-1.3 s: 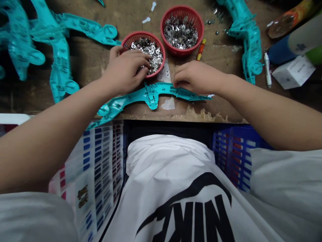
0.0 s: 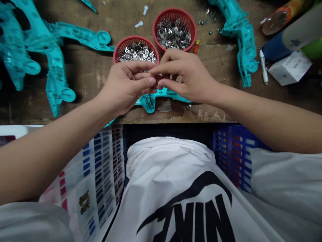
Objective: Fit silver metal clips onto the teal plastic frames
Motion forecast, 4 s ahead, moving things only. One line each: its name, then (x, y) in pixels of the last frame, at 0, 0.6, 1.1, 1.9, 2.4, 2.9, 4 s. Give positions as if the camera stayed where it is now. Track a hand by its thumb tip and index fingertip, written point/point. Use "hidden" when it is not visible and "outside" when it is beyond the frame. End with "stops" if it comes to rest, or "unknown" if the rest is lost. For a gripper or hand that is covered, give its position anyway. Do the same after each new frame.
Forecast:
teal plastic frame: (149, 98) (146, 98) (142, 97) (154, 96) (155, 95) (158, 95) (158, 95)
red and yellow screwdriver: (196, 48) (196, 48) (196, 48) (176, 85) (173, 95) hidden hidden
small silver metal clip: (156, 80) (163, 91) (167, 97) hidden hidden hidden hidden
left hand: (162, 83)/(158, 69) (161, 111)/(169, 104) (161, 111)/(168, 108) (153, 99)/(157, 95) (154, 99)/(160, 92) (156, 97)/(160, 96) (153, 99)/(169, 96)
right hand: (153, 80)/(147, 79) (168, 91)/(168, 92) (169, 99)/(167, 101) (180, 87)/(178, 87) (175, 96)/(177, 96) unknown

